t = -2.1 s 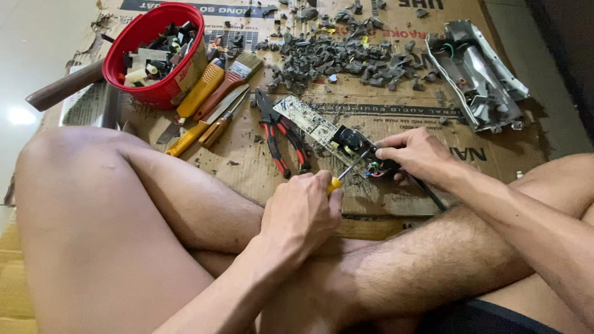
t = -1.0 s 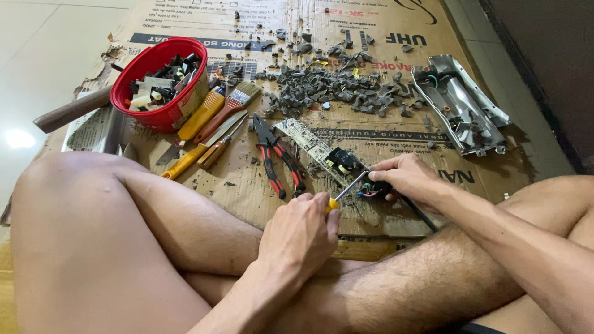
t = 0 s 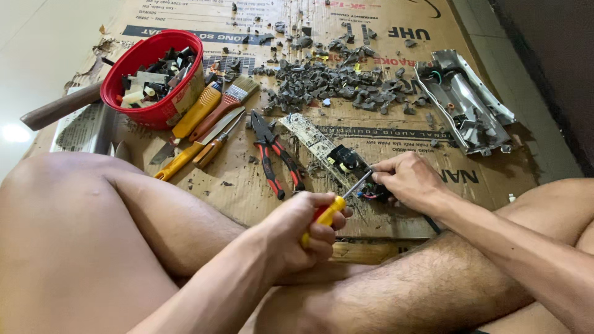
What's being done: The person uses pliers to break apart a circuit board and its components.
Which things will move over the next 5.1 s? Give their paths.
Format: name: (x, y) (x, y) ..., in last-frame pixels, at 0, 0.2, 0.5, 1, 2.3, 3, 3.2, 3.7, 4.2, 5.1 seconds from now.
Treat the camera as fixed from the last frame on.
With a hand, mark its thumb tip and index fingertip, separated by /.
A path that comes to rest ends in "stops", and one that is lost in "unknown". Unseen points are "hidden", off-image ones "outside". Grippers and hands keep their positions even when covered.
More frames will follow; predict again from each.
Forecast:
red and yellow screwdriver: (334, 208) (336, 209) (335, 212) (336, 200) (333, 200) (329, 206) (319, 220) (329, 214) stops
left hand: (334, 195)/(345, 211) (333, 219)/(326, 205) (338, 197)/(340, 218) (326, 227)/(320, 217) (323, 224)/(318, 204) (333, 207)/(316, 221) (335, 206)/(322, 216) (318, 228)/(315, 208) (323, 230)/(312, 237) (341, 223)/(314, 202)

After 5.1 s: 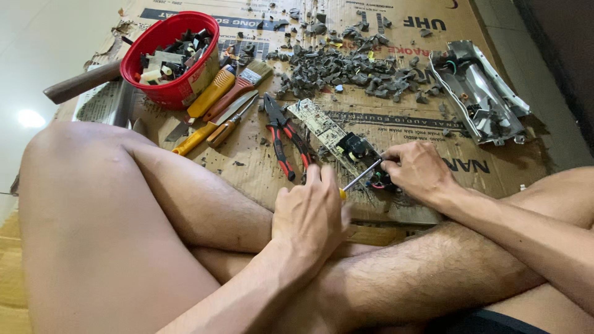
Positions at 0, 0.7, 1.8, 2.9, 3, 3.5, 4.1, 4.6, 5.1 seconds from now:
circuit board with black cable: (339, 141) (339, 140) (340, 140) (339, 139) (340, 140) (344, 138) (341, 140) (341, 139) (350, 133)
red and yellow screwdriver: (343, 193) (341, 193) (342, 192) (337, 189) (338, 189) (331, 185) (319, 190) (312, 174) (269, 137)
left hand: (352, 203)/(326, 182) (352, 200)/(325, 200) (353, 197)/(328, 207) (341, 201)/(324, 198) (349, 198)/(328, 185) (345, 177)/(345, 182) (182, 41)/(176, 59) (310, 191)/(303, 183) (274, 151)/(259, 148)
right hand: (390, 168)/(383, 169) (390, 167)/(381, 169) (388, 164)/(382, 165) (377, 159)/(374, 153) (377, 151)/(378, 144) (357, 168)/(356, 179) (362, 168)/(376, 153) (363, 143)/(371, 115) (359, 134)/(374, 150)

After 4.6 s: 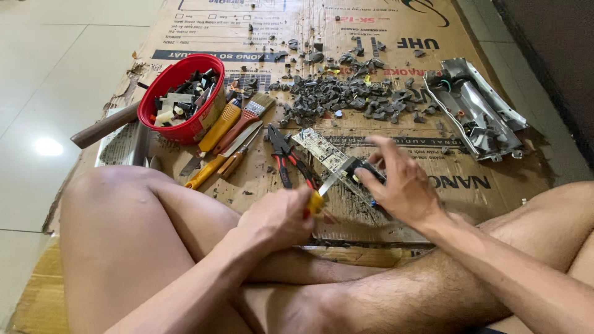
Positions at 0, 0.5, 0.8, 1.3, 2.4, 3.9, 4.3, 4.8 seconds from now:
red and yellow screwdriver: (316, 200) (274, 168) (270, 171) (267, 172) (246, 179) stops
wooden-handled flat screwdriver: (239, 158) (239, 158) (239, 158) (239, 158) (239, 158) hidden (369, 218) (367, 216)
left hand: (314, 220)/(308, 211) (279, 183)/(265, 179) (304, 195)/(307, 181) (308, 200)/(299, 188) (289, 181)/(273, 174) (355, 227)/(351, 239) (366, 225)/(372, 231) (357, 230)/(366, 220)
right hand: (362, 170)/(368, 143) (358, 161)/(375, 173) (374, 185)/(384, 180) (379, 185)/(387, 182) (377, 190)/(388, 181) (356, 184)/(361, 173) (352, 187)/(361, 172) (360, 181)/(364, 170)

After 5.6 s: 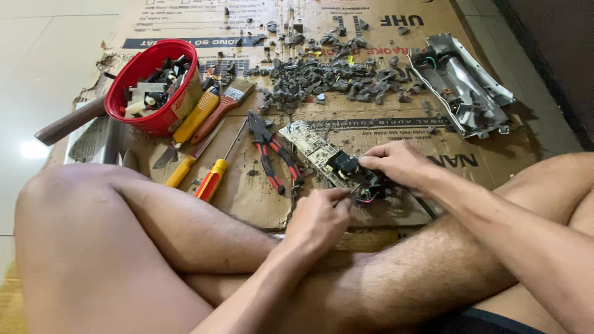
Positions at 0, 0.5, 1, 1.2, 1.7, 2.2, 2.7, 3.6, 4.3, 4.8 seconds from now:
circuit board with black cable: (330, 161) (332, 158) (333, 159) (332, 158) (332, 157) (333, 154) (330, 161) (330, 162) (329, 145) (382, 165)
wooden-handled flat screwdriver: (345, 198) (332, 184) (325, 139) (323, 148) (292, 205) stops
silver power supply box: (94, 144) (94, 144) (94, 144) (94, 144) (94, 144) (94, 144) (59, 136) outside (158, 192) (302, 116)
left hand: (348, 204)/(355, 198) (326, 198)/(332, 199) (325, 170)/(329, 174) (318, 157)/(321, 160) (221, 151)/(219, 154) (129, 155)/(107, 160) (101, 128)/(59, 144) (7, 101)/(7, 158) (142, 150)/(135, 166) (328, 105)/(276, 107)
right hand: (362, 161)/(361, 160) (339, 165)/(352, 154) (348, 166)/(350, 161) (349, 163)/(349, 159) (353, 163)/(351, 160) (349, 158)/(345, 147) (338, 166)/(327, 154) (325, 185)/(329, 155) (347, 175)/(339, 135) (385, 161)/(406, 155)

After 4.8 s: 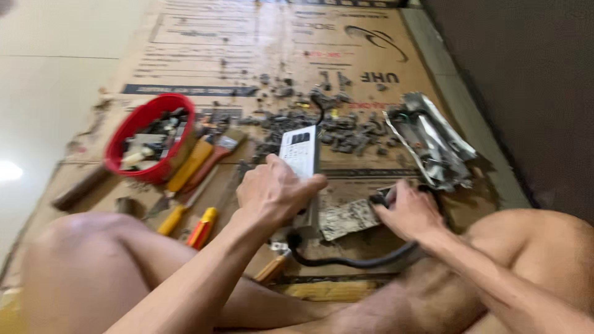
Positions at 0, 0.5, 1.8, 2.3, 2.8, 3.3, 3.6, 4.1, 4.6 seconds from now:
circuit board with black cable: (369, 213) (393, 197) (375, 178) (374, 195) (365, 180) (396, 145) (412, 142) (407, 141) (404, 143)
silver power supply box: (299, 181) (313, 202) (358, 241) (358, 241) (371, 226) (393, 204) (403, 201) (395, 205) (391, 210)
orange-handled paintbrush: (219, 152) (219, 152) (219, 152) (227, 156) (220, 166) (308, 214) (351, 196) (321, 206) (275, 194)
left hand: (323, 180)/(275, 173) (332, 205)/(295, 189) (265, 208)/(265, 207) (229, 182)/(212, 170) (229, 179)/(208, 179) (296, 228)/(301, 229) (334, 209)/(344, 209) (309, 203)/(309, 206) (267, 190)/(269, 193)
right hand: (372, 211)/(390, 205) (384, 199)/(387, 201) (392, 171)/(395, 168) (385, 189)/(386, 173) (341, 211)/(394, 188) (378, 187)/(393, 171) (393, 181)/(403, 175) (381, 182)/(401, 173) (376, 187)/(399, 176)

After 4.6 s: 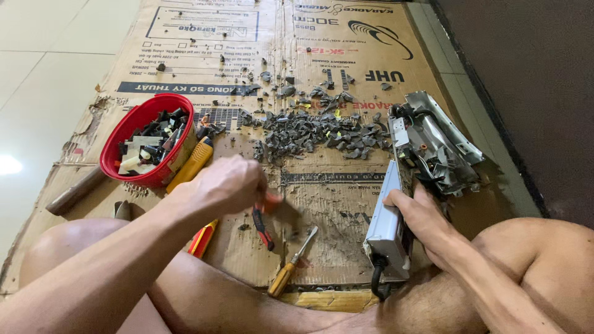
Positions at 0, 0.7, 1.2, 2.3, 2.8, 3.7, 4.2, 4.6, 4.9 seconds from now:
circuit board with black cable: (405, 153) (398, 158) (395, 166) (372, 175) (354, 167) (367, 166) (379, 174) (347, 185) (352, 181)
silver power supply box: (390, 221) (380, 222) (376, 227) (367, 233) (371, 213) stops
orange-handled paintbrush: (271, 202) (293, 153) (293, 191) (330, 216) (295, 216) (347, 205) (348, 205) (328, 227) (291, 239)
red and black pliers: (260, 215) (274, 196) (257, 224) (224, 204) stops
left hand: (262, 198)/(265, 201) (278, 183)/(271, 182) (244, 196)/(269, 181) (319, 211)/(305, 226) (292, 230)/(285, 242) (365, 225)/(343, 226) (374, 249)/(339, 223) (354, 260)/(320, 243) (292, 245)/(285, 256)
right hand: (375, 198)/(398, 186) (373, 203)/(393, 195) (365, 209)/(391, 196) (344, 213)/(387, 189) (339, 204)/(375, 161) (375, 177)/(373, 182) (391, 207)/(394, 207) (448, 190)/(380, 198) (390, 194)/(382, 179)

